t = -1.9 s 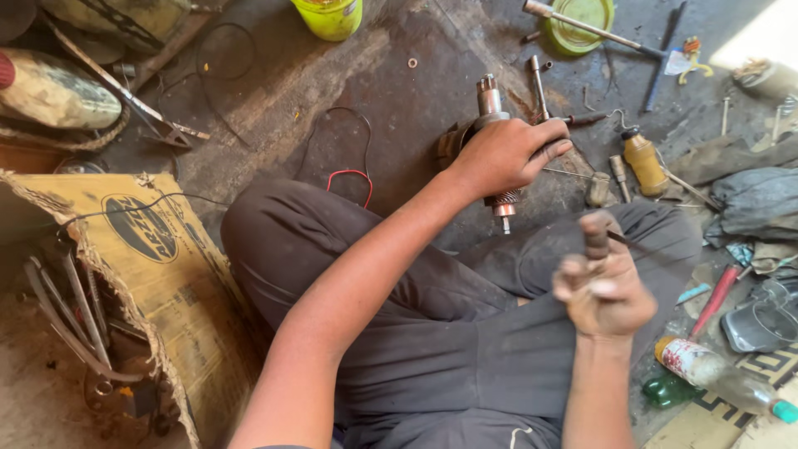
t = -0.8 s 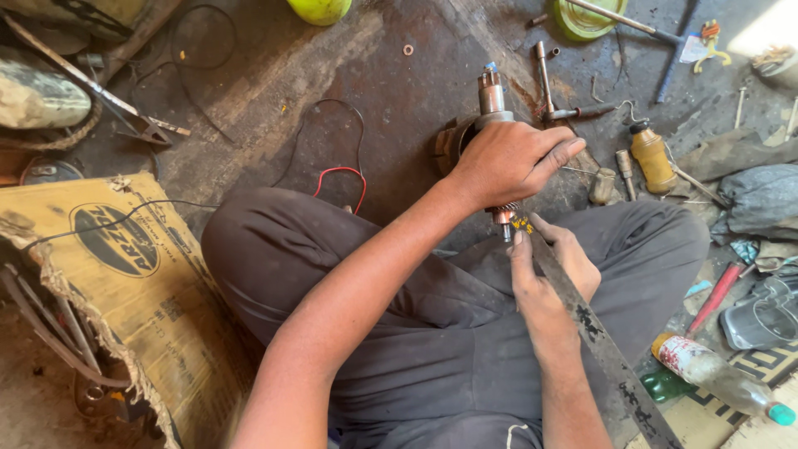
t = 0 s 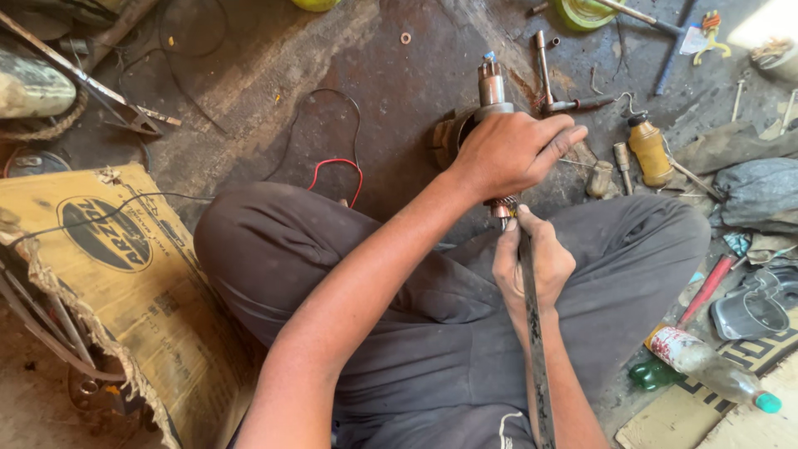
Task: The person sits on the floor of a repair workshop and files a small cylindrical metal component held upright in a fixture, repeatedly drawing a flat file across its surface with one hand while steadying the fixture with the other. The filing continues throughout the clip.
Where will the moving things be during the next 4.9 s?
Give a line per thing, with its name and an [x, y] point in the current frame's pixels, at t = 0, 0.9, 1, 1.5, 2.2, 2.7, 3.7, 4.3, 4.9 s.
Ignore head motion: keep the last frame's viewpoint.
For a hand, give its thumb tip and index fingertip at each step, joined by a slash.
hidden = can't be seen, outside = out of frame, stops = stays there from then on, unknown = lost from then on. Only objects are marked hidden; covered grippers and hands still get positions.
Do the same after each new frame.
long flat hacksaw blade with yellow tip: [535, 334] [567, 333] [574, 339] [551, 343] [502, 339] [498, 336] [546, 338] [499, 337] [561, 338]
left hand: [579, 132]/[568, 134] [581, 137]/[565, 137] [580, 137]/[568, 138] [583, 148]/[568, 139] [586, 127]/[568, 118] [590, 122]/[570, 118] [591, 129]/[571, 123] [584, 126]/[569, 120] [579, 124]/[566, 114]

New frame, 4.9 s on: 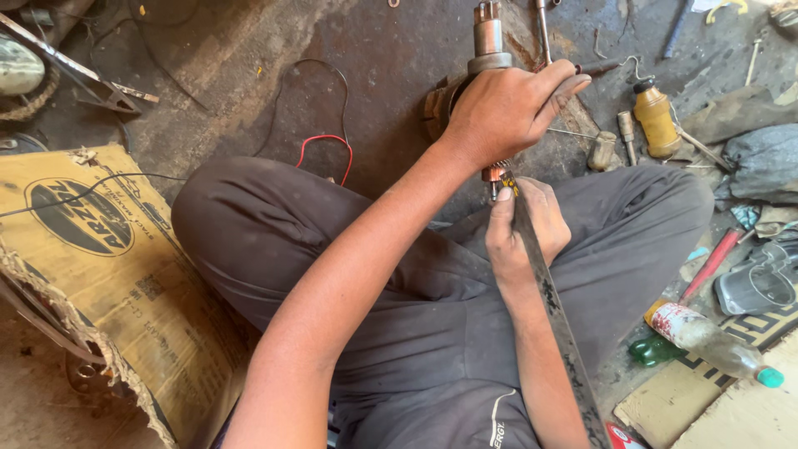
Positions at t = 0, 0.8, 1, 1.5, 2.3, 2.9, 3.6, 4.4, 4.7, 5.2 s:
long flat hacksaw blade with yellow tip: [556, 314] [516, 304] [566, 311] [561, 310] [505, 304] [591, 324] [573, 308] [527, 295] [567, 320] [564, 323]
left hand: [579, 87]/[565, 77] [579, 84]/[565, 77] [576, 86]/[560, 81] [575, 90]/[562, 82] [577, 83]/[561, 79] [570, 89]/[556, 84] [572, 98]/[561, 87] [566, 87]/[557, 79] [555, 88]/[548, 83] [562, 86]/[554, 77]
right hand: [505, 187]/[512, 177] [501, 182]/[510, 171] [516, 190]/[523, 183] [503, 189]/[510, 185] [498, 181]/[506, 170] [547, 210]/[555, 200] [512, 197]/[516, 193] [502, 186]/[507, 178] [540, 209]/[541, 186] [543, 258]/[543, 227]

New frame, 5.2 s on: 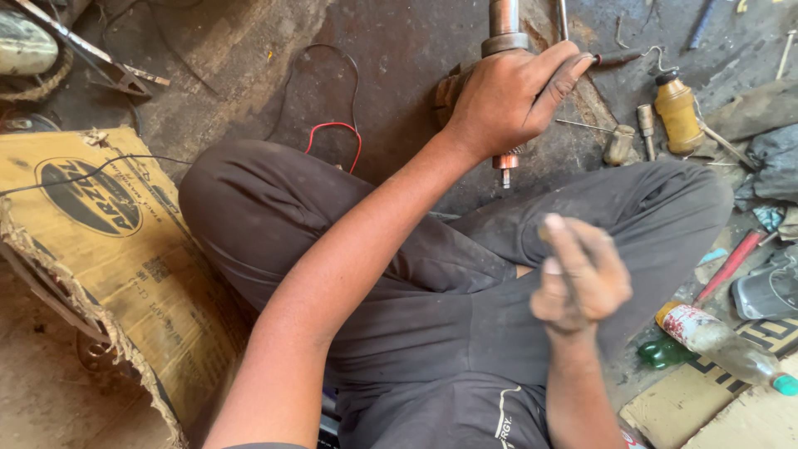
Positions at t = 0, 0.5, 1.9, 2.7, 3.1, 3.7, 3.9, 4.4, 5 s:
long flat hacksaw blade with yellow tip: [577, 314] [494, 364] [561, 298] [562, 300] [590, 296] [593, 292] [595, 289] [519, 299] [601, 295]
left hand: [581, 69]/[573, 60] [582, 70]/[573, 62] [600, 77]/[589, 69] [593, 55]/[592, 43] [593, 62]/[581, 62] [594, 66]/[581, 62] [590, 66]/[582, 60] [587, 63]/[582, 47] [584, 58]/[578, 51]
right hand: [557, 247]/[557, 215] [460, 307]/[432, 286] [534, 198]/[540, 166] [534, 180]/[553, 146] [547, 183]/[556, 157] [543, 182]/[554, 156] [547, 178]/[546, 156] [533, 185]/[535, 154] [546, 183]/[554, 157]

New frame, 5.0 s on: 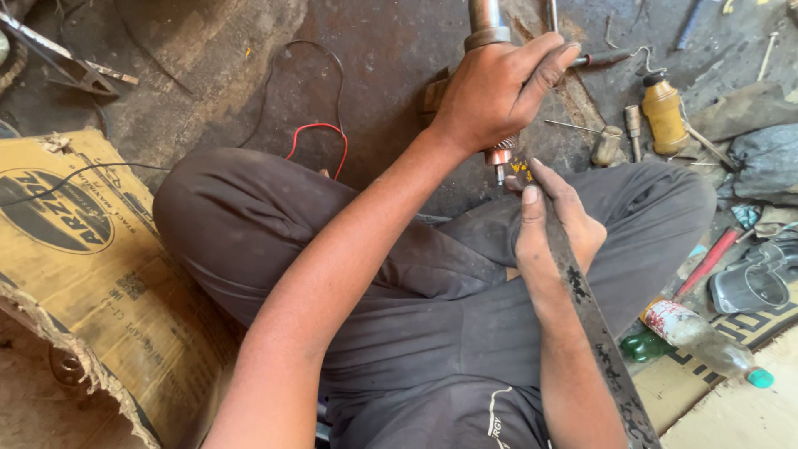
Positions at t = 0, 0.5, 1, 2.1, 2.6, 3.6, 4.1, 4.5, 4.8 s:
long flat hacksaw blade with yellow tip: [583, 299] [546, 300] [519, 300] [547, 297] [515, 292] [571, 289] [516, 287] [588, 288] [585, 285]
left hand: [569, 60]/[563, 52] [570, 62]/[561, 50] [564, 55]/[560, 39] [557, 66]/[555, 51] [555, 64]/[553, 47] [549, 75]/[548, 64] [548, 70]/[542, 65] [535, 119]/[518, 101] [530, 117]/[525, 95]
right hand: [530, 187]/[538, 161] [528, 181]/[526, 157] [519, 175]/[523, 151] [528, 173]/[526, 152] [523, 172]/[524, 146] [528, 170]/[527, 150] [515, 167]/[522, 144] [529, 172]/[529, 151] [531, 174]/[535, 152]

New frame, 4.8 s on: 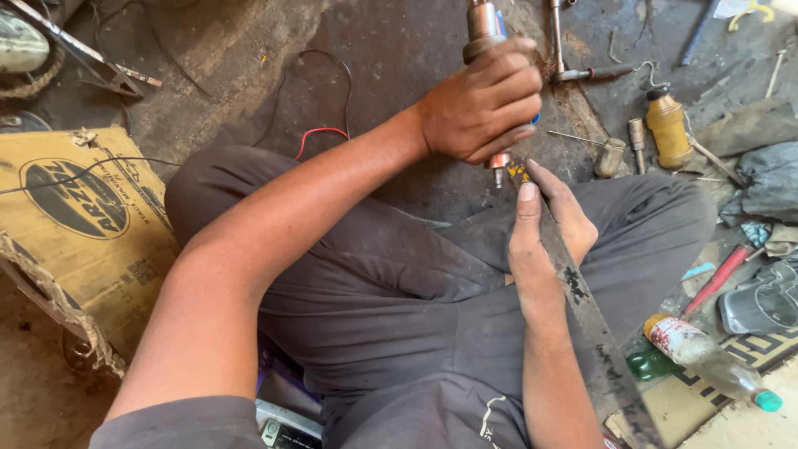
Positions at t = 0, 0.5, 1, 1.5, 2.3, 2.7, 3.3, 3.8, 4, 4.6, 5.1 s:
long flat hacksaw blade with yellow tip: [581, 294] [580, 295] [557, 301] [510, 297] [561, 300] [499, 293] [512, 295] [522, 297] [524, 301] [522, 297] [598, 306]
left hand: [531, 128]/[526, 107] [545, 125]/[515, 116] [545, 121]/[523, 116] [544, 118]/[528, 115] [543, 117]/[528, 108] [542, 116]/[527, 110] [538, 115]/[524, 107] [539, 116]/[524, 108] [538, 112]/[528, 107] [536, 113]/[525, 110] [533, 128]/[518, 123]
right hand: [530, 182]/[535, 162] [530, 185]/[536, 165] [526, 181]/[528, 162] [522, 173]/[527, 153] [523, 181]/[527, 162] [515, 175]/[518, 153] [517, 174]/[522, 153] [522, 177]/[526, 158] [520, 177]/[524, 157] [521, 181]/[525, 161] [536, 209]/[544, 191]

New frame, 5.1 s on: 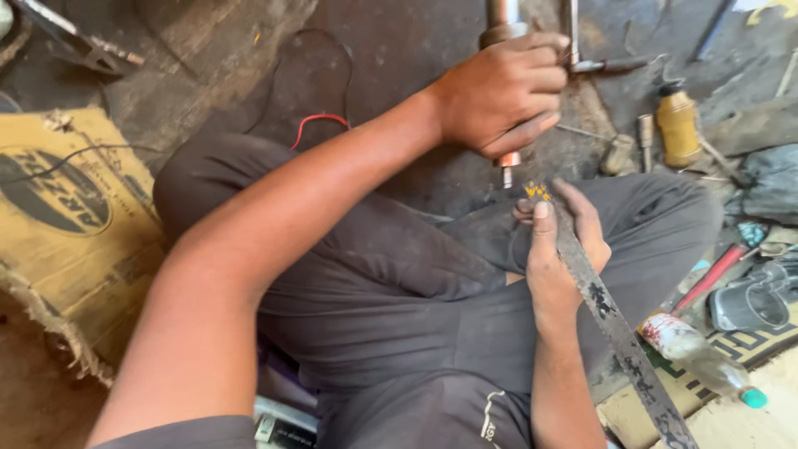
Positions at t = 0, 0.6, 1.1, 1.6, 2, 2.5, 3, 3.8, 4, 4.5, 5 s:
long flat hacksaw blade with yellow tip: [603, 307] [592, 293] [542, 280] [524, 277] [575, 289] [541, 285] [520, 270] [550, 286] [531, 287] [544, 291] [541, 296]
left hand: [546, 121]/[530, 114] [539, 124]/[532, 113] [534, 125]/[525, 113] [530, 117]/[521, 108] [528, 117]/[520, 111] [534, 120]/[530, 112] [531, 112]/[527, 104] [535, 118]/[534, 110] [536, 119]/[532, 113] [537, 115]/[534, 106] [538, 112]/[533, 106]
right hand: [545, 206]/[553, 187] [531, 179]/[538, 159] [527, 169]/[532, 150] [518, 165]/[529, 146] [526, 176]/[533, 159] [526, 170]/[533, 151] [515, 163]/[528, 145] [528, 170]/[536, 154] [521, 170]/[532, 152] [523, 167]/[531, 149] [525, 173]/[532, 157]

